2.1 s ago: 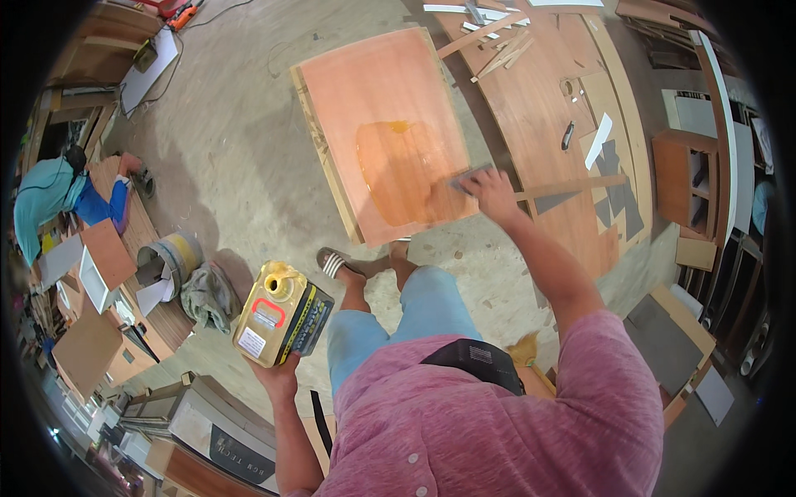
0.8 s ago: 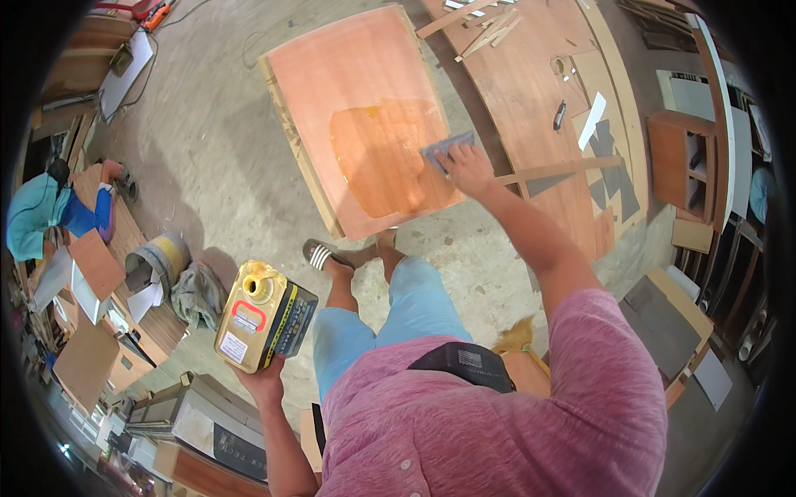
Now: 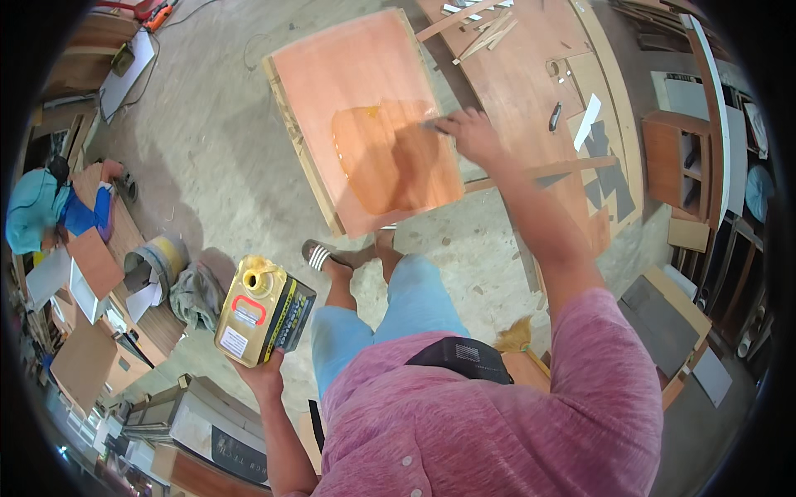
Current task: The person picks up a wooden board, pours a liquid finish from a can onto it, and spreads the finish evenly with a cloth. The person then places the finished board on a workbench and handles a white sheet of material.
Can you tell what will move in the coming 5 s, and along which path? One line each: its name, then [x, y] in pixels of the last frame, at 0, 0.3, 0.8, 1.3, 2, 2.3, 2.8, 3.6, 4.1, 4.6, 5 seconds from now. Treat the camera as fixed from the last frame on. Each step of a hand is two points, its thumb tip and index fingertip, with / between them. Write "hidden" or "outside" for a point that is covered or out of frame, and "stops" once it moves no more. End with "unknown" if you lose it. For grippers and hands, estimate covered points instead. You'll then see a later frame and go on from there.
gold and black metal adhesive can: [264, 313] [264, 318] [268, 314] [268, 329] [258, 329] [254, 330] [262, 339] [257, 336] [259, 341] [253, 336] [259, 345]
flat dark gray spreader: [443, 123] [428, 101] [473, 219] [422, 90] [454, 229] [429, 144] [413, 146] [415, 125] [411, 178] [427, 185] [384, 104]
left hand: [279, 352]/[233, 333] [278, 354]/[235, 337] [281, 352]/[236, 334] [283, 364]/[241, 347] [271, 363]/[231, 343] [267, 364]/[229, 348] [275, 370]/[240, 357] [273, 368]/[235, 354] [274, 372]/[240, 359] [268, 367]/[232, 354] [275, 374]/[242, 363]
right hand: [459, 132]/[439, 124] [438, 114]/[424, 104] [481, 231]/[466, 220] [434, 98]/[425, 91] [459, 242]/[450, 232] [445, 155]/[432, 146] [421, 161]/[412, 153] [423, 132]/[416, 121] [418, 194]/[406, 184] [439, 195]/[426, 185] [383, 114]/[391, 103]

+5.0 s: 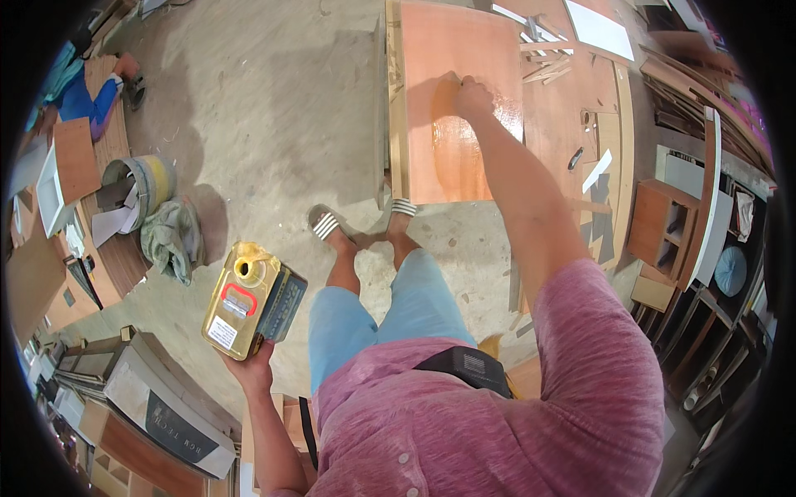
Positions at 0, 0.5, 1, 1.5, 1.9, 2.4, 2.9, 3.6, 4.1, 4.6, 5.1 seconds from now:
flat dark gray spreader: [459, 83] [456, 194] [462, 144] [425, 79] [436, 125] [426, 79] [434, 125] [437, 211] [475, 120] [453, 94] [423, 212]
left hand: [268, 342]/[225, 321] [267, 334]/[223, 308] [261, 331]/[217, 309] [271, 343]/[227, 324] [266, 337]/[224, 318] [262, 338]/[225, 318] [260, 335]/[224, 314] [249, 334]/[216, 310] [252, 334]/[213, 309] [262, 340]/[223, 318] [251, 330]/[226, 307]
right hand: [456, 91]/[464, 85] [461, 212]/[450, 199] [479, 149]/[472, 131] [440, 83]/[431, 77] [442, 139]/[434, 132] [438, 90]/[431, 81] [434, 139]/[427, 128] [437, 231]/[429, 216] [483, 131]/[478, 117] [454, 103]/[459, 98] [417, 228]/[415, 215]

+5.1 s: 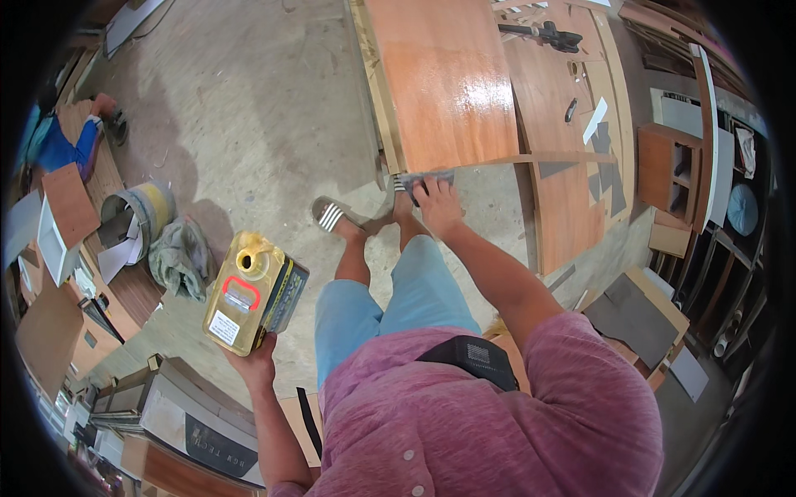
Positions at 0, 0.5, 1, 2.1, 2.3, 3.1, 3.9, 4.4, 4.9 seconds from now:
gold and black metal adhesive can: [255, 293] [253, 296] [267, 305] [256, 289] [254, 287] [249, 283] [268, 273] [237, 285] [213, 272]
flat dark gray spreader: [425, 184] [443, 94] [394, 65] [408, 200] [427, 168] [389, 183] [444, 137] [400, 191] [413, 188]
left hand: [268, 333]/[240, 314] [269, 336]/[225, 319] [290, 342]/[247, 327] [270, 331]/[232, 309] [266, 333]/[222, 307] [260, 330]/[214, 302] [278, 320]/[236, 293] [248, 332]/[205, 301] [224, 324]/[173, 291]
right hand: [422, 201]/[418, 188] [458, 108]/[449, 93] [410, 70]/[394, 62] [400, 212]/[400, 199] [414, 189]/[418, 175] [393, 199]/[390, 179] [452, 151]/[450, 137] [408, 204]/[403, 184] [423, 206]/[410, 186]

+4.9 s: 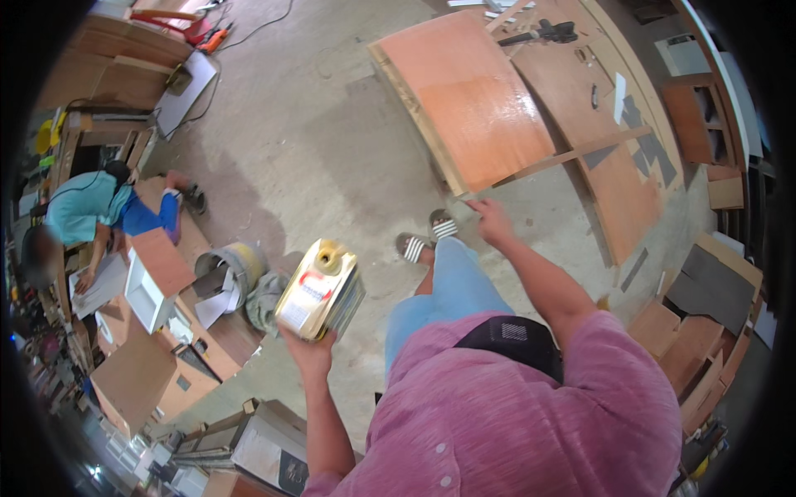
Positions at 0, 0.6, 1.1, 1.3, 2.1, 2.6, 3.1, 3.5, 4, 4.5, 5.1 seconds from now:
gold and black metal adhesive can: [320, 291] [404, 175] [410, 50] [407, 18] outside outside outside [419, 1] [368, 23] [294, 73] [273, 112]
flat dark gray spreader: [471, 204] [520, 198] [508, 104] [492, 70] [472, 48] [472, 49] [470, 48] [465, 52] [477, 81] [487, 154] [482, 196]
left hand: [331, 332]/[285, 309] [383, 212]/[360, 161] [411, 61]/[425, 21] [419, 30]/[436, 1] [431, 8]/outside [433, 5]/outside [430, 7]/outside [429, 13]/outside [351, 38]/[335, 6] [270, 96]/[253, 61] [245, 134]/[236, 93]
right hand: [484, 217]/[469, 202] [526, 205]/[521, 190] [514, 123]/[508, 101] [498, 89]/[490, 68] [474, 65]/[470, 48] [474, 67]/[471, 50] [473, 65]/[469, 49] [465, 68]/[461, 54] [469, 89]/[464, 82] [497, 162]/[484, 149] [487, 215]/[480, 196]

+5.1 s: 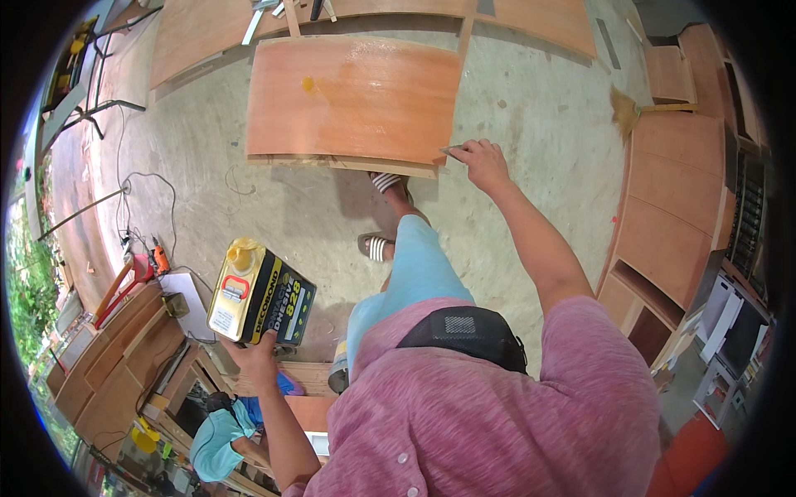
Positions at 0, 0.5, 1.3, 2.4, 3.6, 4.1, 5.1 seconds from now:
gold and black metal adhesive can: [262, 296] [265, 312] [257, 320] [183, 257] [144, 75] [144, 60] [171, 16]
flat dark gray spreader: [454, 150] [476, 173] [466, 171] [447, 161] [355, 91] [334, 85] [365, 71]
left hand: [270, 333]/[228, 317] [275, 350]/[232, 333] [267, 356]/[223, 340] [188, 292]/[155, 275] [121, 107]/[124, 74] [122, 88]/[126, 59] [143, 34]/[156, 12]
right hand: [474, 160]/[452, 152] [482, 191]/[464, 180] [466, 185]/[451, 174] [453, 173]/[448, 160] [348, 105]/[354, 98] [334, 96]/[341, 91] [354, 73]/[368, 71]

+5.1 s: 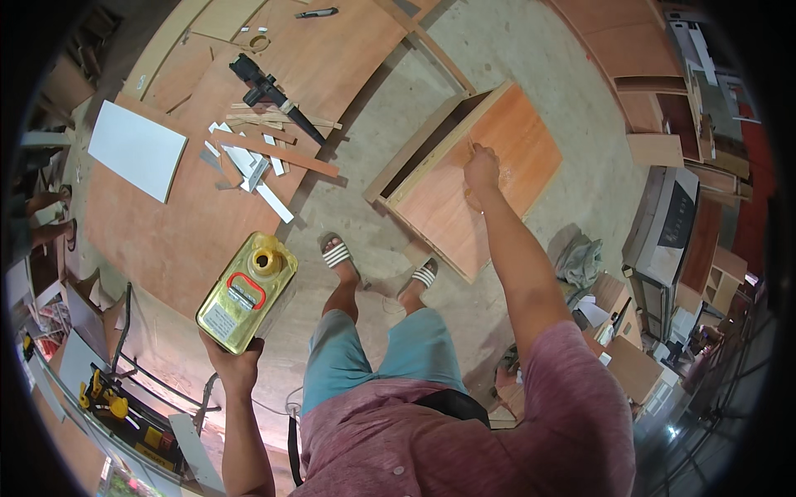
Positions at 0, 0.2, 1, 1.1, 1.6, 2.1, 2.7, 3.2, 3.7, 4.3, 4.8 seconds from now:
gold and black metal adhesive can: [247, 293] [247, 294] [253, 293] [253, 294] [247, 295] [252, 292] [254, 293] [255, 292] [263, 292] [272, 290] [273, 298]
flat dark gray spreader: [473, 149] [460, 144] [474, 140] [468, 144] [413, 214] [462, 197] [386, 224] [410, 212] [459, 179] [459, 232] [473, 196]
left hand: [255, 342]/[216, 312] [254, 341]/[216, 313] [259, 340]/[222, 311] [259, 338]/[222, 309] [254, 342]/[215, 311] [257, 340]/[216, 306] [259, 342]/[220, 306] [259, 340]/[221, 306] [266, 341]/[232, 306] [274, 340]/[239, 305] [275, 345]/[245, 314]
right hand: [471, 158]/[470, 146] [466, 153]/[466, 143] [474, 150]/[473, 143] [468, 157]/[467, 149] [399, 225]/[406, 208] [462, 213]/[458, 193] [373, 235]/[381, 213] [414, 229]/[410, 203] [462, 194]/[462, 181] [464, 247]/[455, 227] [473, 211]/[474, 199]

